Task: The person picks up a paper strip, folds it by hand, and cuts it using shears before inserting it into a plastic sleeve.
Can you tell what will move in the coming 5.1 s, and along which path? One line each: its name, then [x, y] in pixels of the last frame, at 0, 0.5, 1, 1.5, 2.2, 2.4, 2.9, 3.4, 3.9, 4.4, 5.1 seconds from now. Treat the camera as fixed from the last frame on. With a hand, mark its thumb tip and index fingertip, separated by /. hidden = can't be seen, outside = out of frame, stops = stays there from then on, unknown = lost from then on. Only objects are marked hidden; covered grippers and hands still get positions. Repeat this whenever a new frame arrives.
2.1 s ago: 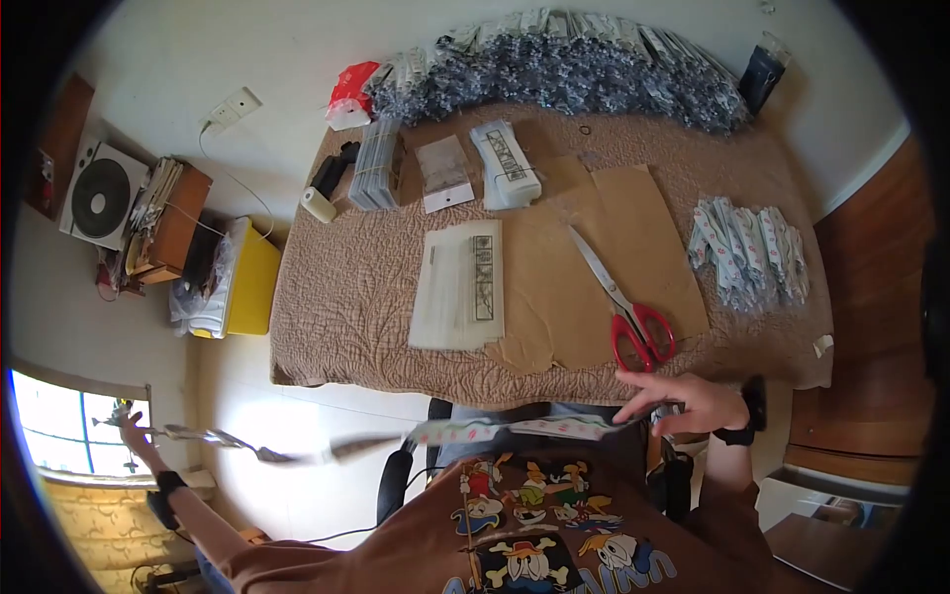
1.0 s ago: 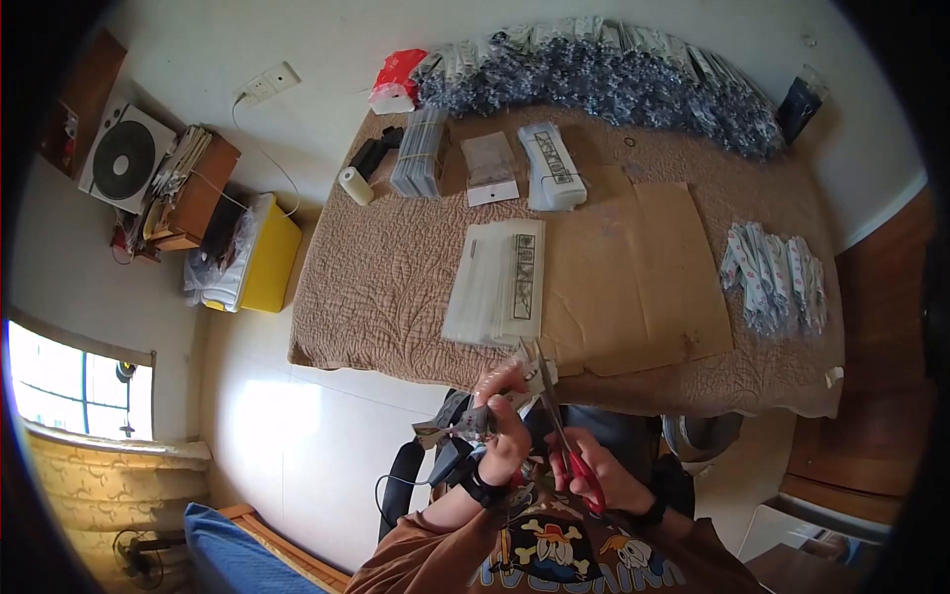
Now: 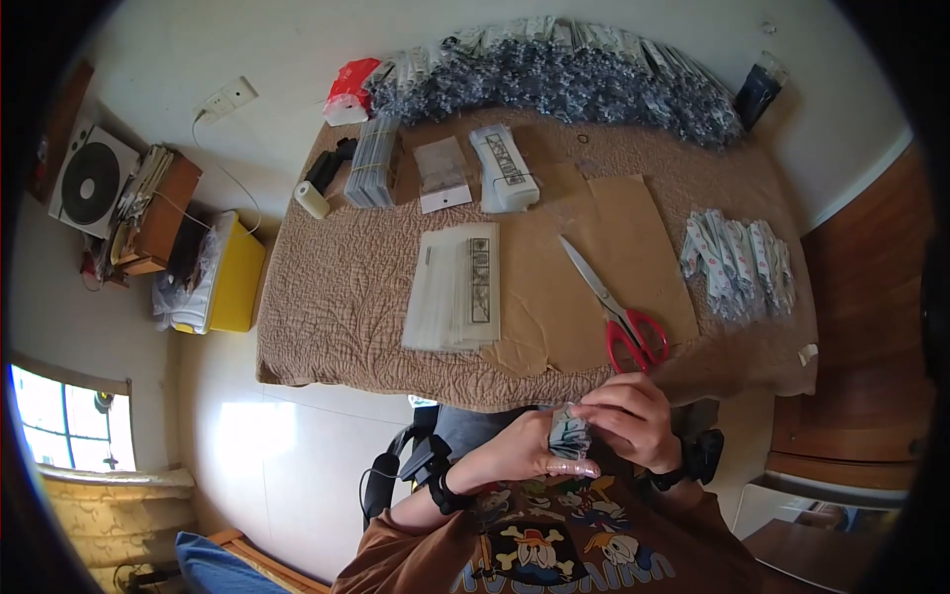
white strip with green and pink print: [568, 432] [543, 390] [537, 389] [607, 351] [548, 391] [605, 358] [570, 394] [559, 381] [561, 384] [564, 384] hidden
clear printed plastic sleeve: hidden hidden hidden hidden [560, 445] [472, 343] [486, 345] [491, 344] [557, 382] [561, 384] hidden
left hand: [598, 461]/[580, 439] [572, 386]/[591, 384] [519, 361]/[532, 334] [492, 314]/[494, 289] [587, 438]/[603, 422] [510, 359]/[532, 341] [535, 367]/[553, 348] [521, 362]/[537, 348] [529, 369]/[553, 351] [542, 377]/[576, 366] [539, 385]/[550, 374]
right hand: [590, 422]/[585, 407] [600, 419]/[600, 399] [567, 405]/[560, 381] [630, 380]/[615, 366] [595, 399]/[576, 388] [618, 392]/[604, 378] [595, 406]/[579, 403] [592, 398]/[579, 397] [595, 411]/[594, 402] [645, 413]/[639, 395] [740, 374]/[725, 341]

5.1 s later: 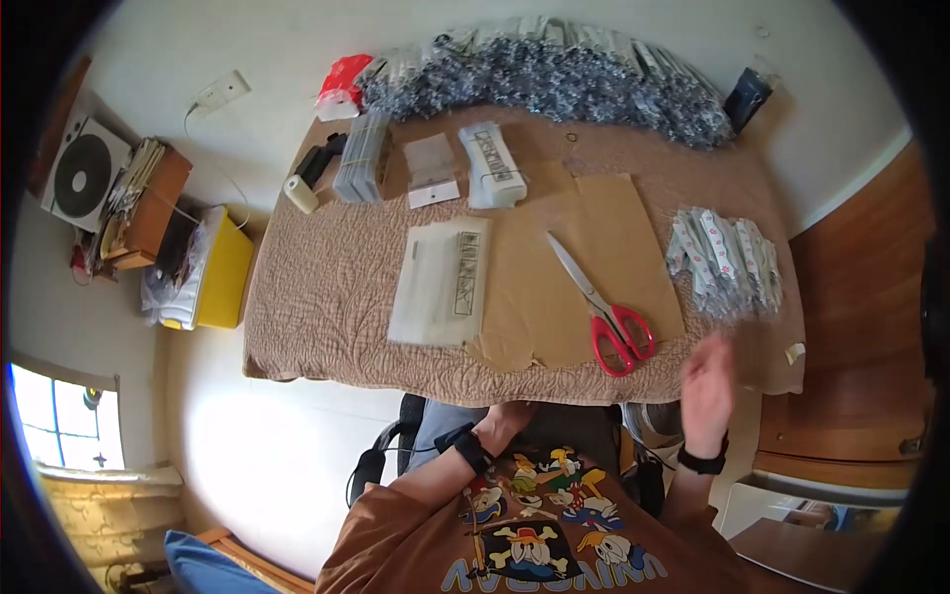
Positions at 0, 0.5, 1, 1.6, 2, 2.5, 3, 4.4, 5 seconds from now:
white strip with green and pink print: hidden [498, 462] [435, 416] [446, 438] [503, 395] [525, 388] [486, 406] [456, 390] [324, 423]
left hand: [525, 382]/[536, 371] [384, 439]/[434, 417] [320, 380]/[338, 348] [338, 373]/[381, 342] [494, 366]/[525, 345] [509, 389]/[540, 350] [340, 351]/[400, 311] [316, 334]/[313, 314] [133, 372]/[138, 371]
right hand: [726, 370]/[711, 337] [550, 472]/[546, 472] [676, 434]/[682, 428] [600, 453]/[595, 458] [556, 424]/[547, 417] [564, 409]/[550, 423] [658, 460]/[637, 467] [640, 463]/[598, 440] [639, 374]/[637, 336]

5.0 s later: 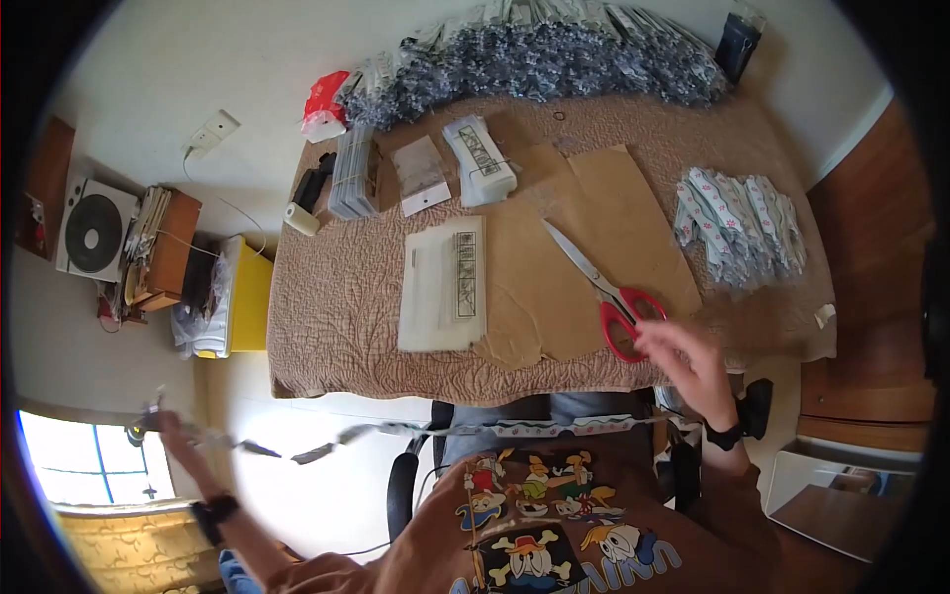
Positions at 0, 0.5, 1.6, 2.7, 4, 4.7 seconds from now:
red-handled shears: [607, 290] [618, 350] [615, 289] stops
white strip with green and pink print: [356, 432] [451, 388] [510, 381] [536, 391] [574, 333] [573, 377]
left hand: [168, 408]/[173, 406] [451, 360]/[476, 338] [540, 386]/[572, 383] [557, 385]/[561, 343] [538, 388]/[551, 368] [488, 344]/[509, 327]
right hand: [650, 361]/[644, 320] [616, 413]/[602, 352] [637, 327]/[636, 304] [566, 415]/[562, 404] [604, 359]/[590, 348] [610, 394]/[592, 383]

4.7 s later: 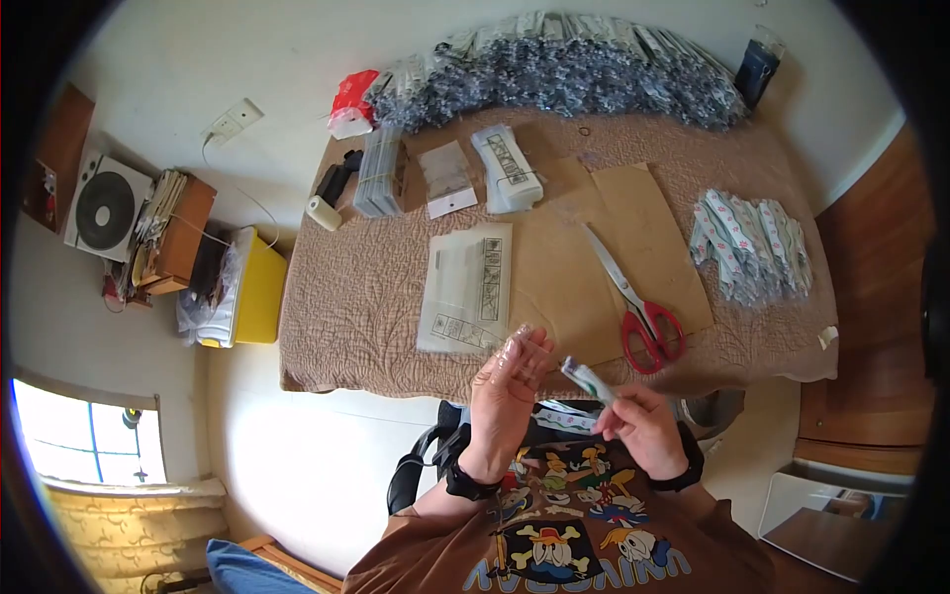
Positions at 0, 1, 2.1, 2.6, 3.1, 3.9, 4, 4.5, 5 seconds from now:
white strip with green and pink print: [591, 383] [580, 384] [586, 373] [565, 381] hidden hidden hidden hidden hidden
white strip with green and pink print: [566, 417] [566, 417] [566, 417] [566, 417] [566, 417] [563, 419] [562, 429] [481, 441] [452, 439]
clear printed plastic sleeve: [472, 336] [494, 341] [583, 371] [561, 380] hidden hidden hidden hidden hidden
left hand: [512, 347]/[532, 332] [530, 347]/[547, 328] [566, 369]/[583, 349] [550, 361]/[577, 351] [563, 425]/[578, 421] [554, 409]/[576, 411] [549, 413]/[579, 418] [325, 416]/[352, 377] [397, 393]/[426, 365]
right hand: [625, 401]/[609, 390] [601, 404]/[591, 394] [627, 393]/[619, 388] [630, 402]/[621, 393] [795, 302]/[778, 281] [587, 428]/[580, 425] [587, 450]/[579, 457] [704, 419]/[709, 422] [529, 434]/[523, 416]

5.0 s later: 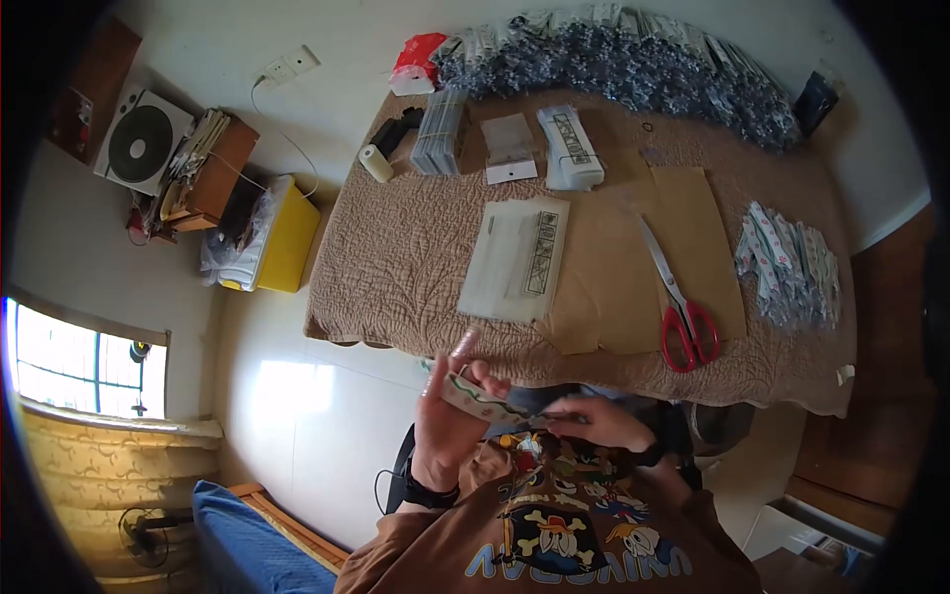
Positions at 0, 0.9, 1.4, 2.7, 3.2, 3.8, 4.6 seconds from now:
red-handled shears: [675, 296] [675, 296] [675, 296] [675, 296] [675, 296] [675, 296] [581, 422]
white strip with green and pink print: [487, 405] [528, 386] [585, 386] [591, 385] [508, 393] [398, 375] [477, 373]
left hand: [436, 351]/[469, 327] [471, 319]/[500, 290] [579, 360]/[596, 330] [585, 360]/[589, 326] [265, 309]/[264, 304] [396, 348]/[424, 333] [479, 345]/[495, 317]
right hand: [557, 414]/[552, 395] [646, 444]/[634, 439] [605, 402]/[587, 412] [606, 399]/[582, 418] [695, 462]/[689, 449] [591, 392]/[592, 375] [590, 492]/[571, 438]

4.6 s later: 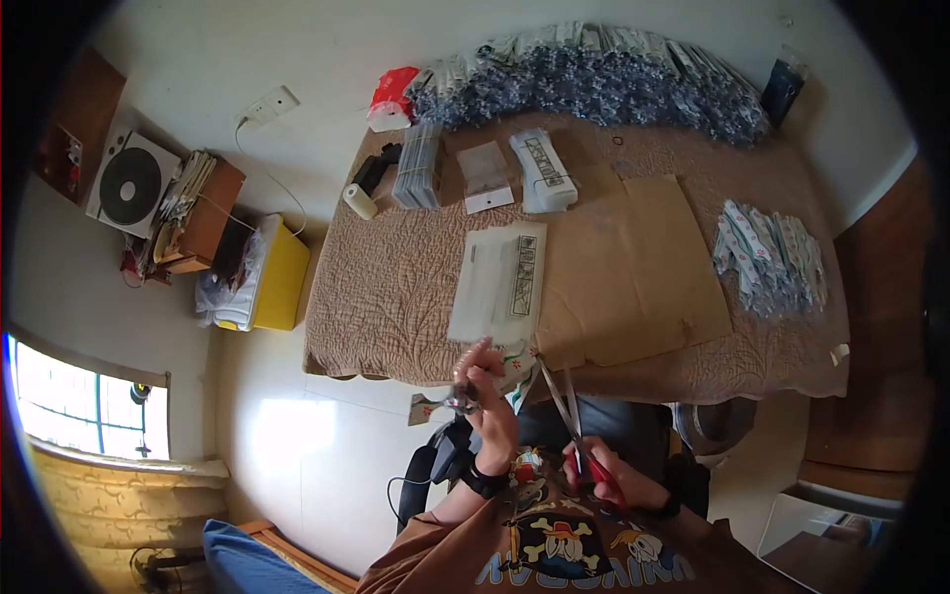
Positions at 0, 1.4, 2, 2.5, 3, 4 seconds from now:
red-handled shears: [576, 434] [650, 291] stops
white strip with green and pink print: [468, 395] [603, 424] [574, 404] [563, 409] [600, 403] [608, 395]
clear printed plastic sleeve: hidden hidden hidden hidden [525, 272] [505, 340]
left hand: [468, 369]/[482, 342] [616, 442]/[603, 439] [592, 393]/[608, 369] [543, 383]/[553, 352] [513, 301]/[517, 273] [531, 349]/[548, 335]
right hand: [589, 499]/[567, 450] [616, 425]/[603, 402] [600, 430]/[587, 426] [590, 428]/[579, 412] [623, 416]/[607, 408] [637, 411]/[617, 398]

